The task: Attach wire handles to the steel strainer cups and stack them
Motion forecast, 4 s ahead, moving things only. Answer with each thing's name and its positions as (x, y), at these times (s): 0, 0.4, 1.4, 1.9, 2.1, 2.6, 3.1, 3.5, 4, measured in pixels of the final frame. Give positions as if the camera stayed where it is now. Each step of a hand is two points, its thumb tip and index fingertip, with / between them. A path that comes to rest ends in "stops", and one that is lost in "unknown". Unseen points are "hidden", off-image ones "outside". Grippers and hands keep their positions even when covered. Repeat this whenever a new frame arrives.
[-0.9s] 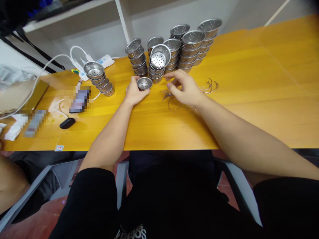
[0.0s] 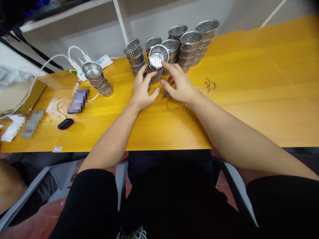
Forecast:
perforated steel strainer cup: (159, 57) (159, 59) (156, 71) (169, 61) (184, 75) stops
perforated steel strainer cup: hidden hidden (149, 82) (152, 78) (146, 76) (148, 76) (149, 77) stops
left hand: (158, 87)/(156, 73) (158, 90)/(156, 73) (159, 85)/(150, 63) (158, 88)/(149, 68) (153, 84)/(140, 65) (154, 84)/(143, 65) (155, 85)/(145, 67) (155, 89)/(146, 68) (152, 92)/(144, 69)
right hand: (158, 82)/(156, 62) (157, 81)/(156, 69) (154, 87)/(155, 74) (169, 72)/(168, 69) (181, 78)/(192, 76) (183, 86)/(188, 85) (167, 97)/(170, 94) (174, 95)/(171, 97) (171, 95)/(171, 95)

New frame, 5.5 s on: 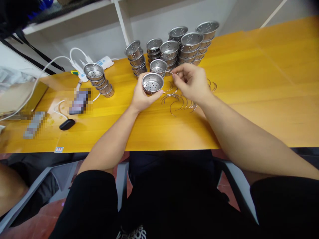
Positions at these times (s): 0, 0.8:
perforated steel strainer cup: (153, 84) (161, 89)
curved wire handle: (169, 73) (166, 81)
left hand: (161, 91)/(152, 74) (171, 100)/(161, 79)
right hand: (166, 76)/(165, 74) (160, 82)/(160, 79)

